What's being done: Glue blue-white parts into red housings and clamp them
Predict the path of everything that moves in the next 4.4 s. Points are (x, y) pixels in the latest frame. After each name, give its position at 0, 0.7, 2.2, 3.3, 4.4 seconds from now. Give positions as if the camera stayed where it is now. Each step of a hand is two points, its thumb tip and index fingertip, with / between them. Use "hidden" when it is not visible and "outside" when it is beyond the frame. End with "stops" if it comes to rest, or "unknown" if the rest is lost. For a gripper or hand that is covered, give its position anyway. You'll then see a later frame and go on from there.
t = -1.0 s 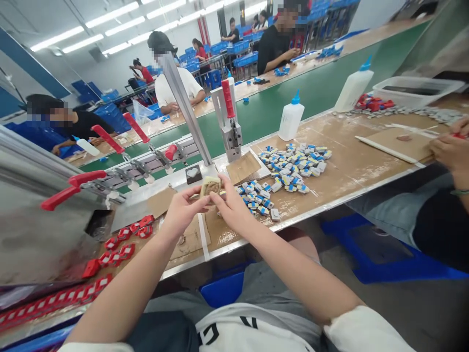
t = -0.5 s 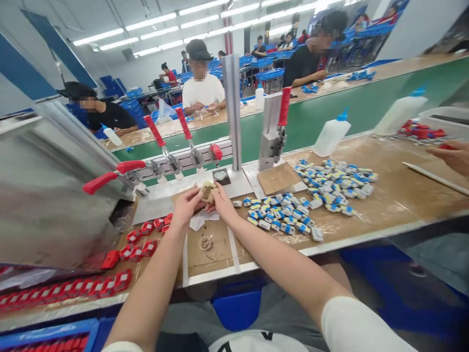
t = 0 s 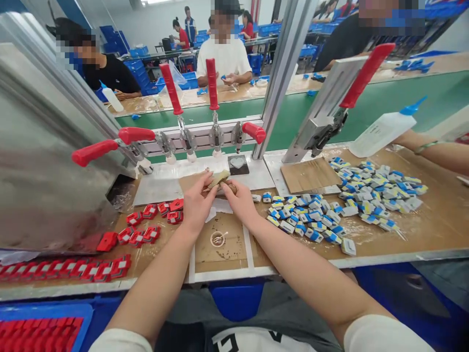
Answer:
beige square mold block: (219, 179) (216, 180) (224, 188) (220, 195) (221, 190)
crumpled brown scrap: hidden (228, 188) (241, 192) (237, 194) (237, 191)
left hand: (218, 187)/(213, 173) (212, 180)/(203, 171) (223, 188)/(220, 183) (224, 197)/(228, 191) (223, 192)/(222, 184)
right hand: (223, 184)/(223, 190) (232, 187)/(234, 191) (229, 185)/(232, 195) (223, 188)/(229, 198) (224, 184)/(229, 195)

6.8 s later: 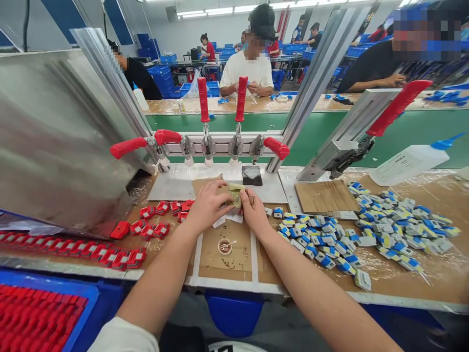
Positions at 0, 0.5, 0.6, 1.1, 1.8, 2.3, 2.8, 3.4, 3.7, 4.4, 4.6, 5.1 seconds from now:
beige square mold block: (235, 195) (238, 192) (245, 188) (282, 191) (271, 194) (269, 194) (256, 199) (243, 203) (241, 203) (238, 198) (236, 198) (232, 198)
crumpled brown scrap: (250, 197) (257, 196) hidden hidden hidden hidden (275, 203) (261, 205) (259, 204) (256, 205) (254, 205) hidden
left hand: (232, 206)/(231, 203) (224, 192)/(223, 191) (222, 195)/(222, 194) (248, 322)/(245, 321) (246, 323)/(245, 326) (235, 207)/(236, 207) (261, 215)/(252, 211) (250, 212)/(245, 209) (250, 212)/(246, 210) (246, 206)/(240, 206) stops
right hand: (241, 191)/(242, 202) (247, 187)/(244, 197) (252, 183)/(248, 194) (270, 194)/(274, 199) (264, 198)/(267, 202) (258, 197)/(262, 201) (262, 191)/(254, 201) (252, 194)/(251, 208) (251, 194)/(250, 208) (248, 195)/(248, 208) (245, 196)/(247, 208) (239, 196)/(241, 207)

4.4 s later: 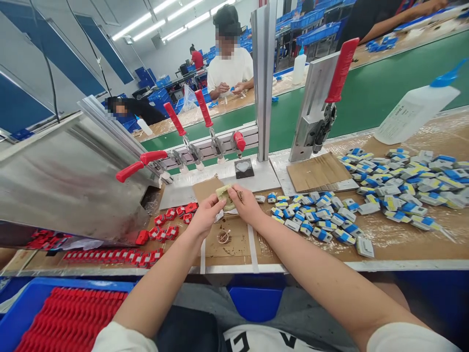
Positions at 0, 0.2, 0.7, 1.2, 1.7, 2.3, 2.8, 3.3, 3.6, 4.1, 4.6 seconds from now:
beige square mold block: (224, 193) (223, 193) (218, 194) (223, 194) (228, 195) (229, 195) (232, 194) (229, 200) (240, 185) (272, 174) (293, 174)
crumpled brown scrap: (240, 196) (239, 196) hidden hidden hidden (236, 193) (235, 195) (232, 209) (244, 192) (281, 172) (299, 185)
left hand: (229, 198)/(229, 199) (228, 199)/(230, 198) (227, 201)/(230, 200) (231, 197)/(233, 195) (228, 200)/(230, 201) (227, 195)/(230, 200) (212, 187)/(229, 193) (217, 194)/(222, 198) (217, 192)/(226, 195) (212, 191)/(213, 197) (193, 187)/(196, 201)
right hand: (229, 189)/(236, 199) (227, 189)/(235, 200) (224, 191)/(230, 200) (225, 188)/(232, 196) (225, 190)/(232, 199) (223, 189)/(231, 198) (223, 190)/(229, 195) (220, 203)/(219, 198) (229, 184)/(237, 192) (261, 169)/(271, 177) (277, 178)/(277, 185)

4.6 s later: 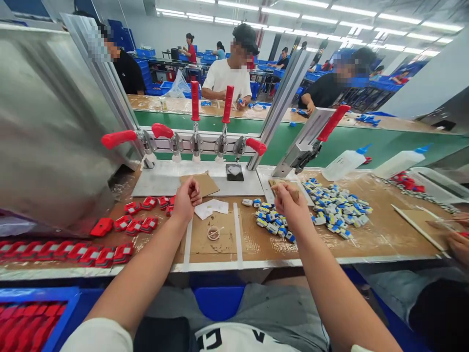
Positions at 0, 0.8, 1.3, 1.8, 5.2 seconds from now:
white tissue paper: (211, 208) (220, 205) (196, 197) hidden (124, 190)
left hand: (195, 176)/(195, 192) (220, 205)/(206, 207) (190, 190)/(182, 194) (146, 190)/(136, 188) unknown
right hand: (279, 185)/(272, 191) (230, 299)/(232, 310) (230, 300)/(228, 310) (227, 301)/(226, 312) (213, 309)/(215, 313)

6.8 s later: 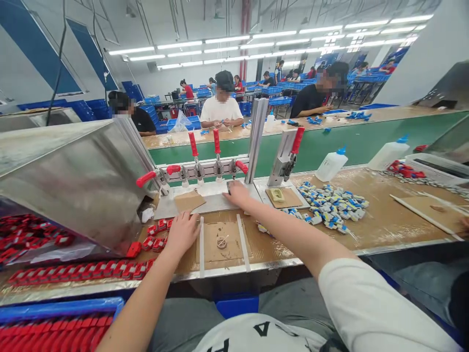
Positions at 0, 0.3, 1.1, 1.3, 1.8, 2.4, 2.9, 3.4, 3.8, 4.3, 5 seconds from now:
black block with heart-shaped recess: (232, 186) (231, 186) (235, 196) (243, 196) (250, 187) (233, 187) stops
red plastic housing: hidden hidden (181, 220) (181, 220) (181, 220) (181, 220) (183, 220) (184, 219) (206, 205) (215, 202) (220, 211)
left hand: (198, 224)/(198, 216) (221, 207)/(220, 202) (215, 204)/(217, 202) (217, 203)/(219, 201) (217, 201)/(218, 201) (217, 203)/(219, 204) (194, 213)/(191, 210) (188, 224)/(182, 219) (209, 206)/(209, 202) (216, 198)/(218, 203) (220, 200)/(223, 207)
right hand: (219, 194)/(225, 185) (227, 192)/(237, 183) (237, 203)/(234, 189) (244, 202)/(241, 189) (248, 190)/(250, 185) (236, 193)/(231, 182) (236, 202)/(238, 203) (223, 239)/(235, 241) (219, 240)/(226, 240) (220, 240)/(229, 242) (221, 235)/(235, 237)

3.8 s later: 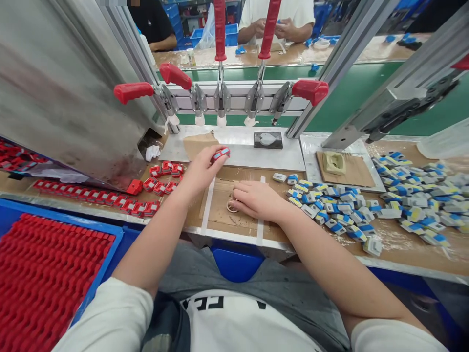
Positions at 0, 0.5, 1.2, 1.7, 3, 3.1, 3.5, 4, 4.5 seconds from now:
red plastic housing: (221, 154) (234, 153) (238, 167) (240, 170) (243, 171) (242, 170) (233, 163) (232, 162) (238, 157)
thin wooden glue stick: hidden hidden (236, 204) (256, 170) (253, 167) (253, 166) (237, 202) stops
small blue-white part: (279, 178) (279, 178) (279, 178) (279, 178) (279, 178) (279, 178) (279, 178) (270, 167) (253, 163)
left hand: (225, 157)/(226, 152) (237, 147)/(238, 156) (242, 152)/(245, 162) (244, 160)/(244, 168) (247, 162)/(241, 170) (245, 161)/(242, 168) (237, 157)/(241, 162) (236, 155)/(239, 159) (238, 147)/(243, 154)
right hand: (229, 204)/(238, 205) (230, 204)/(241, 208) (234, 199)/(251, 206) (262, 160)/(273, 180) (258, 159)/(266, 177) (260, 161)/(267, 179) (243, 188)/(250, 191) (263, 169)/(264, 166) (252, 160)/(252, 155)

